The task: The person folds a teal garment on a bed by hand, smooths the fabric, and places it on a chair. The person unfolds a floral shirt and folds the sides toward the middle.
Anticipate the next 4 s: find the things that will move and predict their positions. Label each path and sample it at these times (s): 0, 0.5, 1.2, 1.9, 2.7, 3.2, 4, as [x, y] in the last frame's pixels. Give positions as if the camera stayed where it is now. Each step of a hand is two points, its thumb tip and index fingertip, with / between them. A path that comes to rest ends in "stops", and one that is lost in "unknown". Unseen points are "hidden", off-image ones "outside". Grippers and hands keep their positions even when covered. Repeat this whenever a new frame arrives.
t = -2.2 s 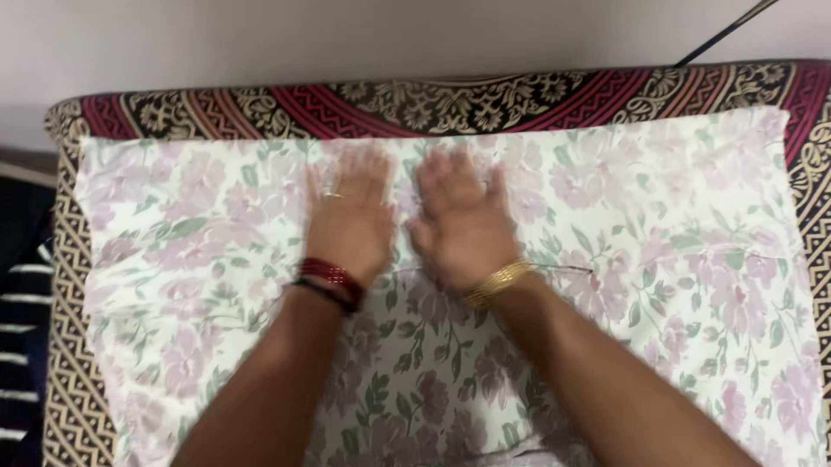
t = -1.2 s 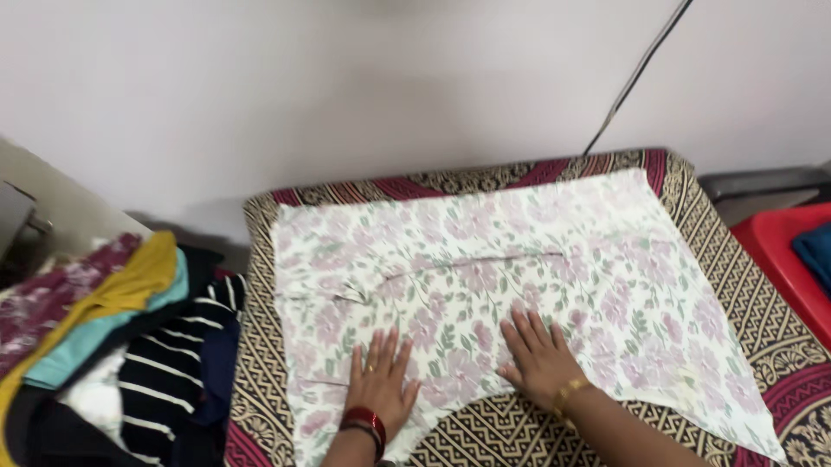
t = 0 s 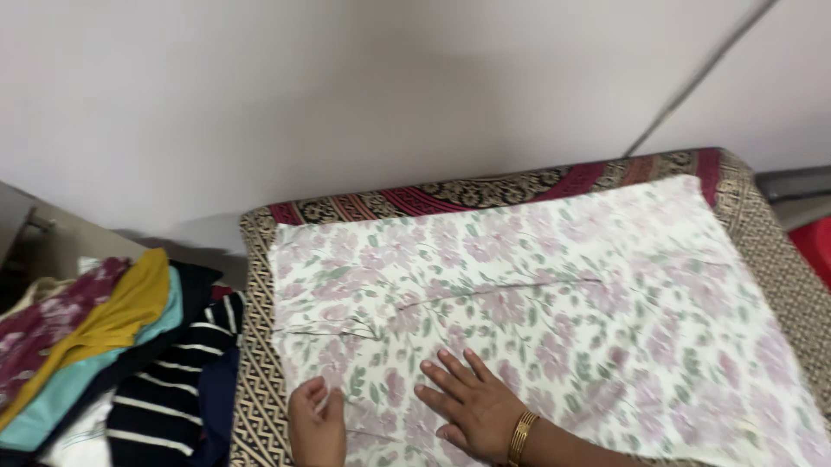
white floral shirt: [522, 331] [482, 328] [487, 308] [487, 298] [483, 264] [479, 266] [472, 268]
left hand: [337, 388]/[320, 378] [477, 447]/[492, 422] [381, 422]/[394, 387] [344, 369]/[355, 354] [381, 266]/[376, 243] [460, 304]/[457, 269] [475, 302]/[457, 267]
right hand: [439, 431]/[419, 385] [636, 452]/[617, 422] [719, 434]/[710, 410] [749, 403]/[727, 378] [727, 224]/[730, 219] [708, 312]/[730, 302] [682, 228]/[685, 212]

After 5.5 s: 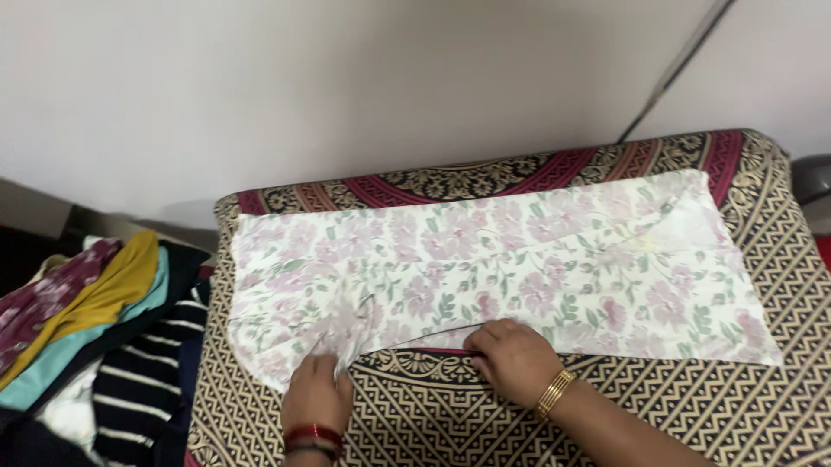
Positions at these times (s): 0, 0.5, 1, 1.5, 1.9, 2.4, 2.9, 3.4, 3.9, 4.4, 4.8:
white floral shirt: [487, 270] [432, 282] [406, 282] [412, 282] [425, 283] [429, 286] [435, 284] [447, 281] stops
left hand: [346, 370]/[330, 352] [240, 265]/[219, 262] [247, 319]/[238, 316] [247, 359]/[236, 355] [228, 342]/[225, 348] [384, 359]/[372, 329] [379, 347]/[369, 331] [403, 374]/[407, 354] [323, 316]/[312, 300] [363, 273]/[363, 259] [290, 335]/[265, 302]
right hand: [475, 362]/[473, 347] [410, 351]/[399, 334] [402, 356]/[389, 336] [427, 357]/[417, 346] [451, 340]/[446, 331] [460, 353]/[457, 334] [459, 362]/[457, 343] [466, 352]/[460, 335] [434, 377]/[415, 325] [387, 387]/[373, 335] [406, 366]/[391, 317]

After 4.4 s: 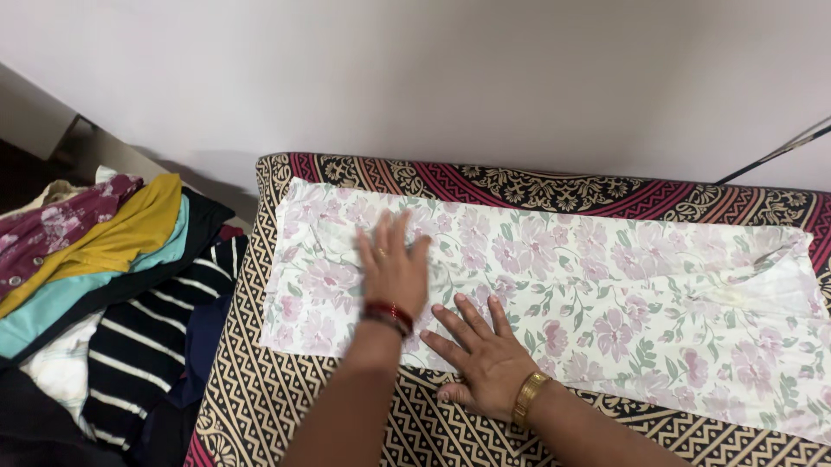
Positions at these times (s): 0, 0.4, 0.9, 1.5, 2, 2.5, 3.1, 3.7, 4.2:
white floral shirt: [535, 296] [535, 296] [535, 296] [505, 283] [515, 281] [537, 291] stops
left hand: [425, 261]/[426, 245] [335, 310]/[314, 270] [458, 306]/[442, 261] [477, 309]/[463, 266] [478, 305]/[465, 262] [529, 364]/[534, 328] [573, 376]/[578, 337] [590, 363]/[592, 302] [589, 354]/[586, 295]
right hand: [436, 387]/[427, 328] [460, 369]/[452, 314] [581, 404]/[569, 375] [805, 400]/outside outside [698, 401]/[686, 374] [614, 381]/[612, 338] [598, 368]/[607, 310] [602, 338]/[630, 290]

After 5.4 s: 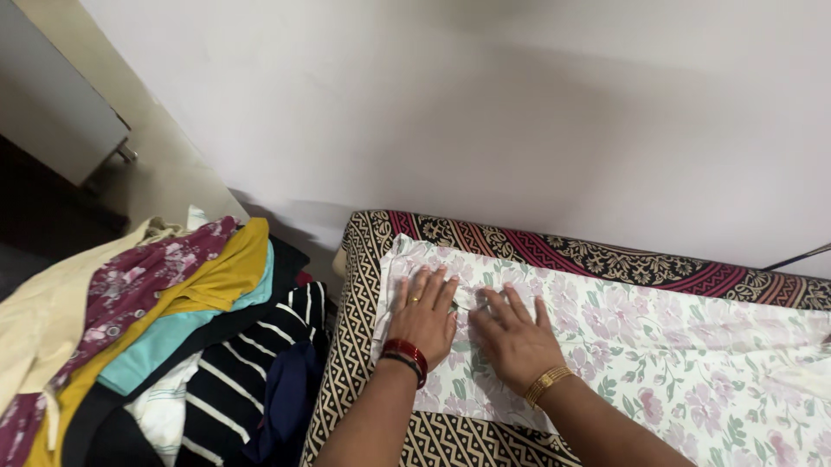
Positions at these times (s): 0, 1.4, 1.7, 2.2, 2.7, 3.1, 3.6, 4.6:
white floral shirt: [623, 363] [623, 363] [595, 374] [627, 362] [510, 326] [486, 334] [497, 339] [544, 406]
left hand: [450, 306]/[447, 272] [572, 387]/[570, 338] [590, 396]/[583, 347] [540, 264]/[558, 236] [356, 249]/[402, 227] [379, 286]/[377, 276] [385, 323]/[366, 306] outside/[439, 432]
right hand: [478, 336]/[477, 306] [805, 421]/outside outside [645, 310]/[655, 281] [402, 309]/[420, 264] [436, 405]/[417, 373] [619, 400]/[630, 373] outside

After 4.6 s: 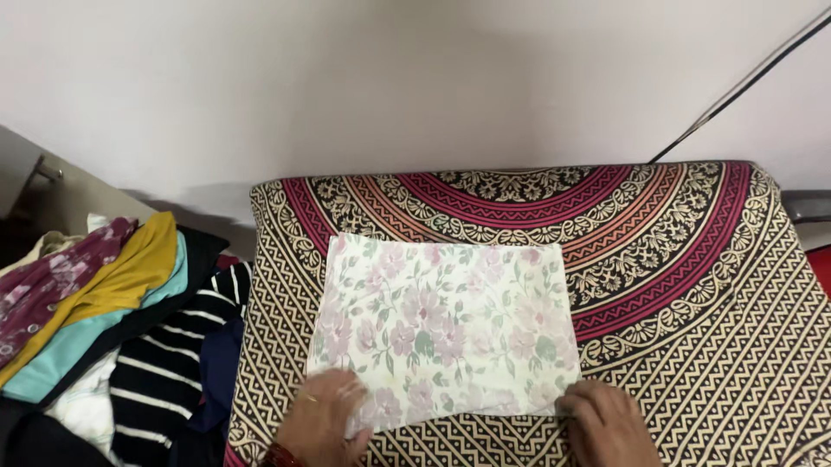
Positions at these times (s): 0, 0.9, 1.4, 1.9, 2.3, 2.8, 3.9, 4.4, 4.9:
white floral shirt: [444, 327] [459, 321] [454, 323] [440, 331] [440, 331] [440, 331] [443, 344] [424, 377] [516, 341]
left hand: [355, 410]/[349, 372] [456, 345]/[441, 301] [351, 230]/[342, 235] [427, 259]/[413, 236] [360, 260]/[335, 231] [365, 341]/[341, 304] [362, 411]/[350, 369] [371, 337]/[409, 330] [280, 371]/[338, 317]
right hand: [573, 423]/[562, 395] [508, 351]/[509, 309] [491, 298]/[493, 261] [491, 298]/[492, 257] [509, 291]/[538, 257] [511, 359]/[544, 316] [593, 390]/[596, 369] [519, 462]/[482, 429] [761, 394]/[717, 382]

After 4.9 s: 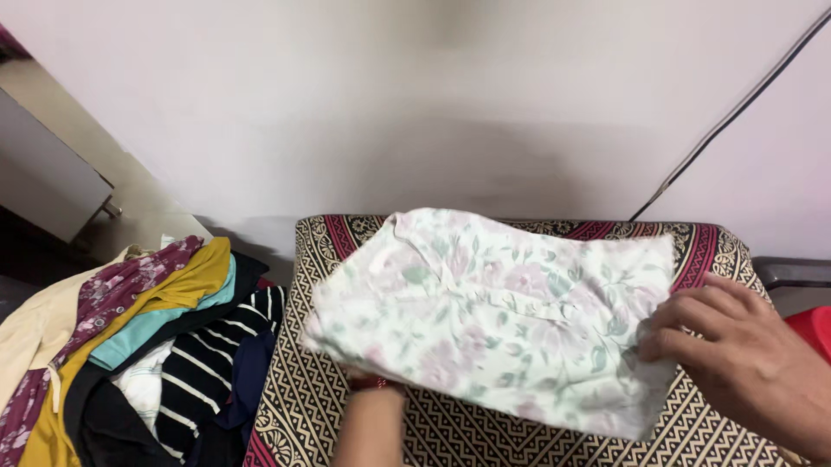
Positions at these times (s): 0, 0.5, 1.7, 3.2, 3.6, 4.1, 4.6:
white floral shirt: [500, 318] [492, 345] [496, 340] [480, 341] [640, 422] outside outside
left hand: [317, 340]/[363, 309] [423, 322]/[426, 297] [479, 301]/[470, 274] outside/[576, 466] [606, 351]/[616, 330] outside outside
right hand: [686, 360]/[653, 353] [547, 369]/[544, 336] [530, 309]/[546, 281] [572, 354]/[568, 344] outside/[710, 414] outside outside

